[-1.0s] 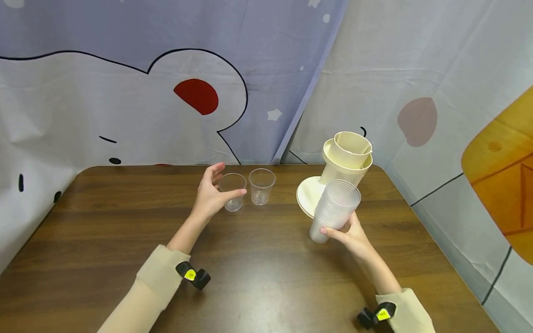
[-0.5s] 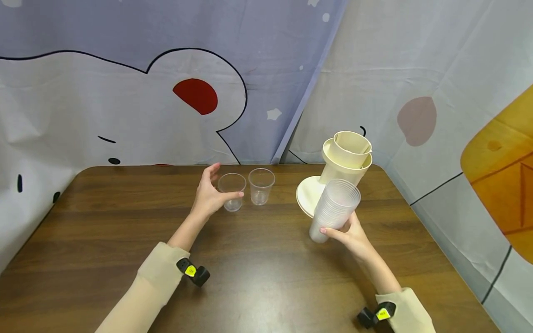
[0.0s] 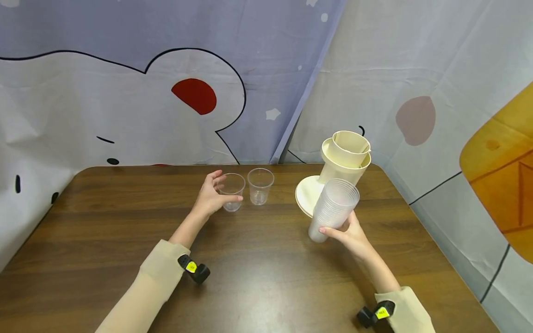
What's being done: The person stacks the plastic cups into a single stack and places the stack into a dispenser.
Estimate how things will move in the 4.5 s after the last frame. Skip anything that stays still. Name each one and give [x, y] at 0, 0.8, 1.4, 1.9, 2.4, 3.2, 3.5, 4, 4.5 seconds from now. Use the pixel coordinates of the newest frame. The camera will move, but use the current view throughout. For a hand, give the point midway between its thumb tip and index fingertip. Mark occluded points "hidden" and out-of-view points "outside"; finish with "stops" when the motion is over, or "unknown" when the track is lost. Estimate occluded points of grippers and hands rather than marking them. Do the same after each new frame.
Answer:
clear plastic cup: [232, 191] [233, 192] [233, 192] [230, 189] [228, 185] [233, 182] [236, 180] [240, 179] [248, 180]
left hand: [231, 184] [232, 187] [232, 188] [229, 183] [227, 179] [233, 175] [235, 173] [239, 172] [248, 174]

